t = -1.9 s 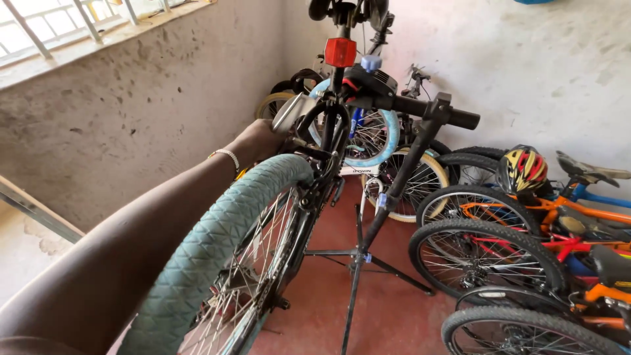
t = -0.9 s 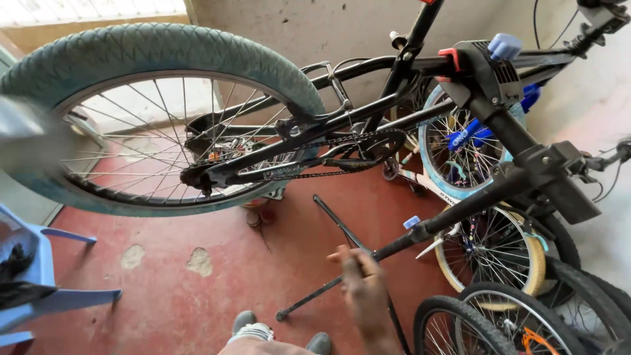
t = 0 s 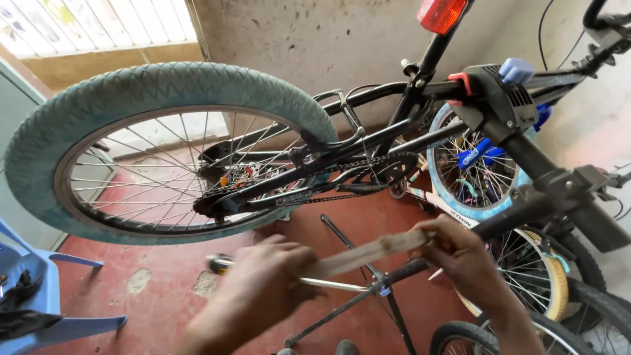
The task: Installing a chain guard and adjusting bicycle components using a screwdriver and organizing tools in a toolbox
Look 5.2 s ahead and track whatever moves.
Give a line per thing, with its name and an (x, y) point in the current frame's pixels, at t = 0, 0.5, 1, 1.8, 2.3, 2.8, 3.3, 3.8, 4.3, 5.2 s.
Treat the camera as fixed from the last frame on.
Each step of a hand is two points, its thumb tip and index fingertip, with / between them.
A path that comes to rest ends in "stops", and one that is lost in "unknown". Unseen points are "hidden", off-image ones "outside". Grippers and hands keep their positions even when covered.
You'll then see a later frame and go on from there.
translucent white chain guard: (340, 263) (350, 197) (364, 167) (368, 175) (331, 194) (316, 197) (309, 195) (317, 197) (320, 195) (323, 193)
black and yellow screwdriver: (271, 273) (274, 253) (277, 237) (289, 231) (267, 251) (250, 261) (247, 264) (247, 263) (333, 295) (330, 272)
left hand: (321, 293)/(311, 276) (260, 231)/(258, 236) (285, 197)/(276, 194) (289, 197)/(287, 200) (273, 216)/(274, 224) (261, 227)/(264, 224) (253, 228)/(258, 219) (249, 226)/(252, 216) (245, 209)/(251, 200) (255, 215)/(259, 207)
right hand: (417, 251)/(414, 234) (422, 184)/(422, 177) (433, 161)/(432, 148) (377, 228)/(368, 219) (289, 219)/(289, 208) (264, 222)/(258, 220) (256, 219)/(271, 206) (279, 268)/(303, 297) (364, 320)/(359, 310) (363, 303)/(366, 296)

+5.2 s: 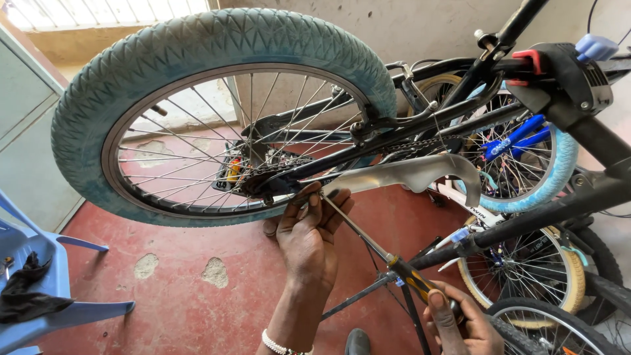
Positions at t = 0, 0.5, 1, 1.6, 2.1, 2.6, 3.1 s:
translucent white chain guard: (392, 175) (392, 174) (400, 168) (406, 148) (400, 152) (396, 148) (400, 146)
black and yellow screwdriver: (392, 260) (392, 263) (380, 265) (383, 270) (376, 268) (380, 259) (384, 261)
left hand: (315, 197)/(320, 188) (318, 195)/(321, 187) (329, 181)/(335, 176) (338, 181)/(332, 180) (324, 178)/(325, 178) (331, 169)/(336, 165) (333, 165)/(340, 163)
right hand: (437, 293)/(433, 286) (429, 304)/(430, 294) (386, 306)/(400, 291) (390, 311)/(401, 291) (397, 290)/(386, 288) (386, 300)/(400, 277) (392, 303)/(405, 278)

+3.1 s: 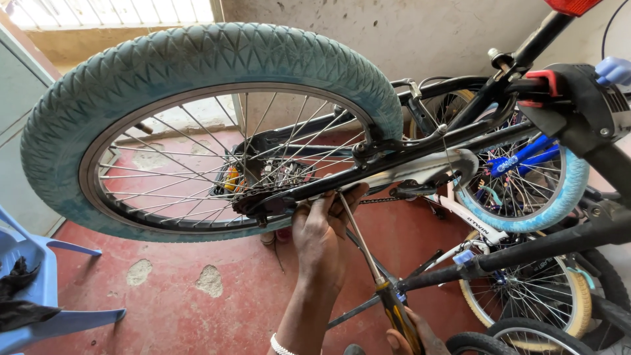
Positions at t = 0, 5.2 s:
left hand: (331, 189)/(338, 188) (322, 196)/(324, 196)

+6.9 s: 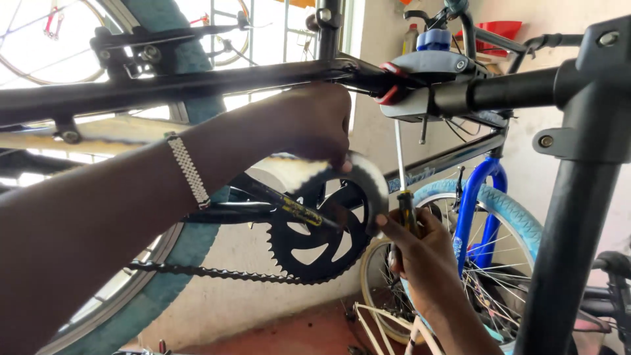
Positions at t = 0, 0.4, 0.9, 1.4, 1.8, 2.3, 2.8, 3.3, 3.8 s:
translucent white chain guard: (261, 161) (267, 157) (223, 140) (226, 137) (230, 134) (236, 139) (230, 140) (221, 161) (221, 161)
black and yellow screwdriver: (404, 194) (416, 195) (401, 196) (405, 190) (402, 190) (398, 192) (400, 194) (420, 311) outside
black crank and chainring: (319, 228) (322, 225) (316, 225) (315, 220) (317, 221) (320, 221) (319, 222) (281, 216) (281, 216)
bicycle chain: (177, 270) (197, 272) (120, 254) (129, 247) (139, 243) (134, 238) (238, 253) (125, 234) (125, 234)
left hand: (349, 174)/(328, 164) (346, 158)/(343, 148) (301, 201)/(294, 185) (291, 225)/(282, 229) (294, 235)/(283, 237) (303, 240)/(291, 235) (372, 176)/(375, 169) (367, 319)/(361, 310) outside
right hand: (376, 222)/(391, 223) (389, 215)/(397, 221) (374, 213)/(385, 222) (378, 210)/(386, 217) (376, 209)/(383, 216) (378, 216)/(381, 214) (378, 212)/(385, 214) (399, 287)/(384, 278) outside

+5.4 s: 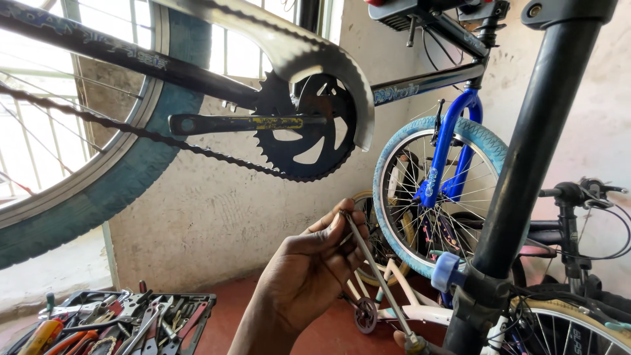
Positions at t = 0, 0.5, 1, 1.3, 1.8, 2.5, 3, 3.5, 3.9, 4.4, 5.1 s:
translucent white chain guard: (261, 28) (261, 28) (261, 28) outside (195, 8) outside outside outside outside outside outside
black and yellow screwdriver: hidden hidden (446, 273) (457, 161) (416, 120) (411, 147) (425, 164) (430, 169) (434, 173) (435, 167) (431, 150)
left hand: (342, 222)/(353, 205) (346, 224)/(364, 217) (369, 150)/(382, 140) (349, 99)/(358, 91) (326, 94)/(332, 89) (329, 88)/(331, 86) (337, 133)/(343, 121) outside (349, 65)/(345, 8) (339, 72)/(332, 35) (342, 77)/(336, 43)

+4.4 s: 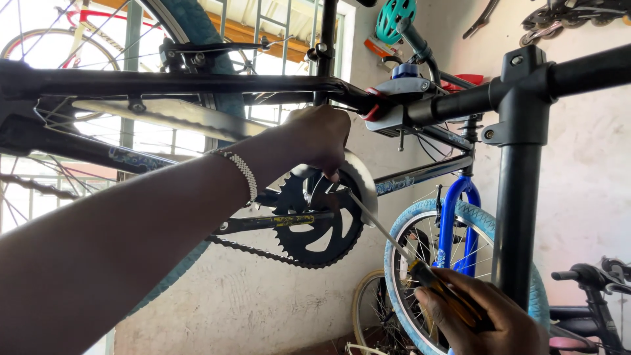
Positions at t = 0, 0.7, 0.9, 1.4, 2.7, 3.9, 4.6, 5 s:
black and yellow screwdriver: (415, 264) (411, 249) (415, 241) (423, 202) (416, 199) (410, 199) (410, 190) (408, 196)
left hand: (335, 185)/(330, 158) (338, 189)/(333, 164) (338, 189)/(331, 165) (336, 187)/(331, 163) (333, 188)/(326, 160) (334, 182)/(335, 151) (337, 183)/(336, 154) (337, 180)/(338, 144)
right hand: (420, 296)/(433, 271) (421, 280)/(432, 255) (429, 273)/(439, 242) (439, 209)/(455, 198) (460, 223)/(470, 210) (460, 199)/(497, 227) (450, 211)/(500, 175) (448, 198)/(515, 241)

